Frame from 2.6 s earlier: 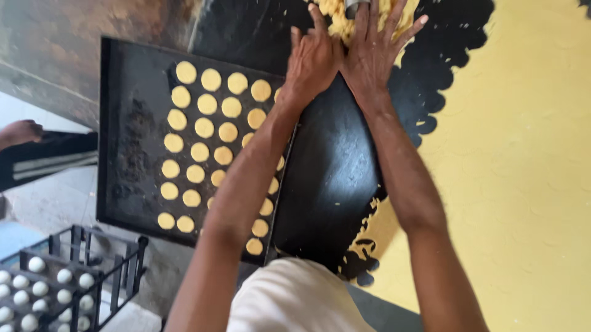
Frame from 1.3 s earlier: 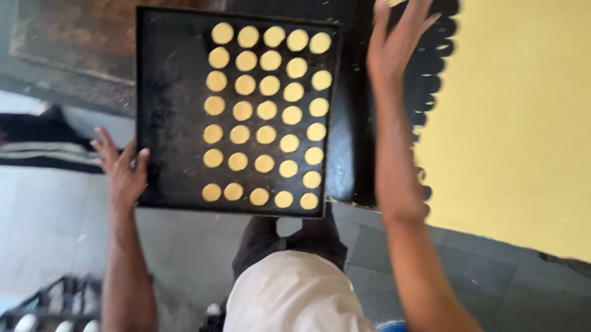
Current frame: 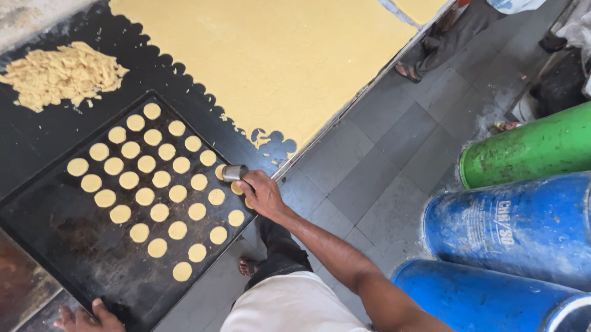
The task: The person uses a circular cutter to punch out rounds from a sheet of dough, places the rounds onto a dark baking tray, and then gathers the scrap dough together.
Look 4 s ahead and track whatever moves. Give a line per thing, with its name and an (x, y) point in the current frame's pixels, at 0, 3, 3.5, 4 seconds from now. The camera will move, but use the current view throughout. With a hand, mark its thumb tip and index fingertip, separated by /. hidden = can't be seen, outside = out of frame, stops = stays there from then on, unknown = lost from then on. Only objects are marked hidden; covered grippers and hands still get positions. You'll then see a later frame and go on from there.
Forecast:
dark baking tray: (129, 210) (101, 320) (108, 321) (176, 259)
left hand: (94, 294)/(81, 300) outside outside outside/(58, 328)

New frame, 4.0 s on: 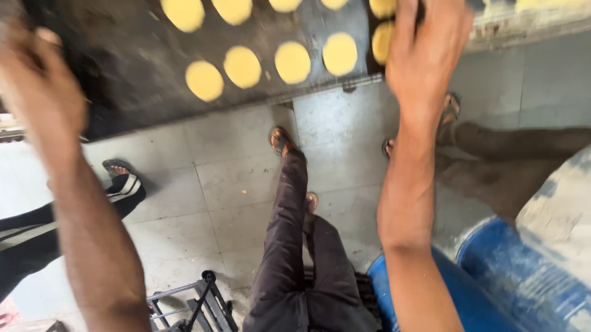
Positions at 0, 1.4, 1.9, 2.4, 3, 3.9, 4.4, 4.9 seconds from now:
dark baking tray: (231, 46) outside outside outside stops
left hand: (45, 43)/(36, 21) (101, 74)/(65, 42) (43, 122)/(26, 101) outside outside outside outside outside
right hand: (408, 5)/(414, 10) outside outside outside outside outside outside outside

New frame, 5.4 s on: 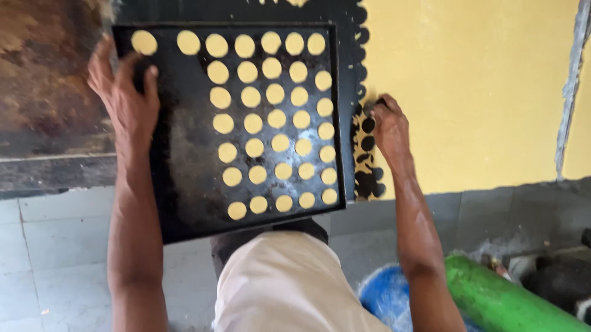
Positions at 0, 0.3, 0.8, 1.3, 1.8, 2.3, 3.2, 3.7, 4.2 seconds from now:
round metal cutter: (375, 108) (347, 94) (232, 74) (379, 83) (297, 81) (204, 74) (352, 63) (209, 100) (374, 50)
yellow dough round: hidden hidden (189, 78) (179, 65) (180, 74) stops
yellow dough round: hidden hidden hidden hidden hidden hidden hidden (184, 112) (172, 104)
left hand: (152, 74)/(140, 57) (148, 107)/(143, 93) (187, 88)/(175, 63) (181, 74)/(167, 54) (118, 109)/(109, 92) (157, 88)/(128, 67) (121, 127)/(113, 112) (178, 115)/(171, 91) (178, 112)/(164, 91)
right hand: (378, 112)/(372, 110) (346, 95)/(357, 90) (227, 69)/(243, 79) (384, 91)/(379, 88) (293, 81)/(307, 74) (211, 88)/(219, 87) (350, 57)/(361, 54) (199, 89)/(217, 87) (380, 55)/(375, 52)

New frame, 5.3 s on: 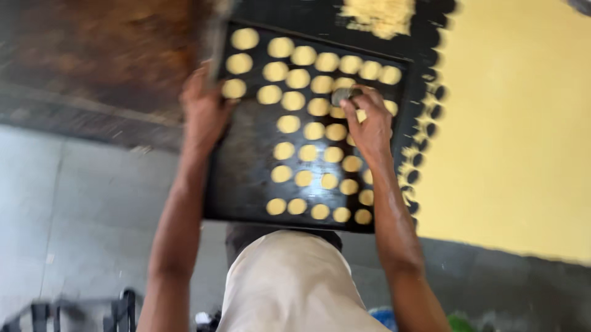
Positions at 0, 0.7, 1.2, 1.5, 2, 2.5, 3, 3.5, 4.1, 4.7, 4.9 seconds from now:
round metal cutter: (344, 96) (441, 66) (275, 111) (342, 109) (451, 50) (371, 79) (326, 96) (462, 25) (356, 88) (384, 104) (459, 59)
yellow dough round: (234, 89) (243, 78) stops
yellow dough round: hidden hidden hidden (258, 116) (274, 110) stops
left hand: (237, 101)/(222, 75) (221, 111)/(217, 96) (245, 120)/(250, 98) (261, 128)/(259, 103) (255, 130)/(249, 115) (218, 130)/(217, 116) (240, 117)/(230, 95) (239, 138)/(229, 123) (237, 142)/(238, 128) (264, 145)/(261, 121) (271, 147)/(266, 124)
right hand: (348, 104)/(356, 101) (441, 64)/(448, 68) (271, 119)/(289, 113) (350, 109)/(353, 117) (457, 57)/(447, 60) (377, 82)/(373, 79) (331, 98)/(342, 104) (469, 37)/(463, 40) (353, 90)/(369, 89) (392, 102)/(393, 105) (467, 64)/(460, 65)

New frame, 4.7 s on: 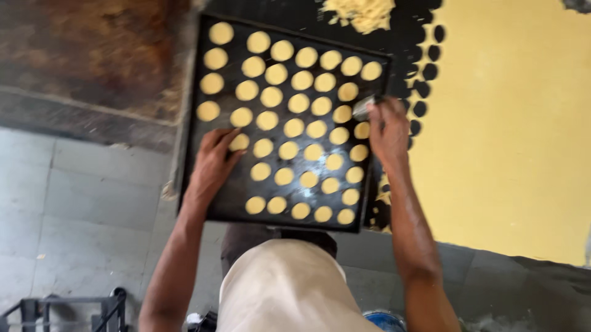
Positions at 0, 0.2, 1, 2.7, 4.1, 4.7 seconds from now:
round metal cutter: (366, 108) (444, 58) (332, 87) (425, 41) hidden (273, 154)
yellow dough round: (239, 142) (253, 141) (258, 135) stops
yellow dough round: hidden hidden hidden (219, 139) (238, 151) (228, 129)
left hand: (243, 153)/(238, 129) (250, 155)/(242, 132) (202, 149)/(199, 135) (212, 145)/(204, 128) (223, 151)/(207, 131) (250, 164)/(258, 146)
right hand: (373, 105)/(375, 108) (453, 63)/(445, 64) (335, 87)/(349, 85) (440, 34)/(441, 40) unknown

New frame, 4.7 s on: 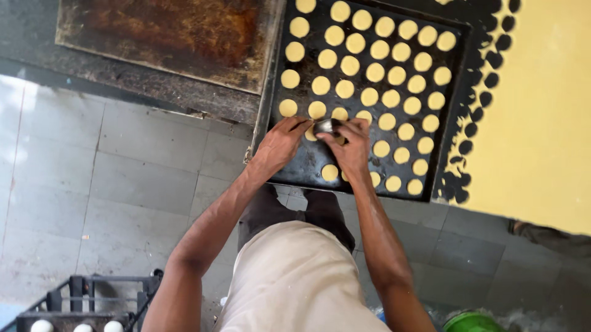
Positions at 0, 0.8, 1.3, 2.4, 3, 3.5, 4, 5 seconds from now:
round metal cutter: (325, 127) (490, 182) (442, 173) (482, 163) (300, 140) (413, 158) (468, 148) (384, 167)
yellow dough round: (311, 134) (304, 122) stops
yellow dough round: hidden hidden hidden (311, 146) (297, 159) stops
yellow dough round: hidden hidden hidden hidden hidden (257, 118) (264, 118) (274, 120)
left hand: (300, 138)/(310, 120) (304, 135)/(299, 110) (281, 157)/(286, 144) (301, 152)/(296, 132) (250, 142)/(254, 128) (264, 130)/(253, 110) (269, 133)/(254, 112) (271, 129)/(253, 106)
right hand: (323, 136)/(340, 128) (489, 195)/(485, 189) (444, 174)/(454, 177) (484, 167)/(483, 165) (295, 145)/(312, 137) (421, 160)/(424, 160) (471, 148)/(469, 147) (388, 171)/(393, 169)

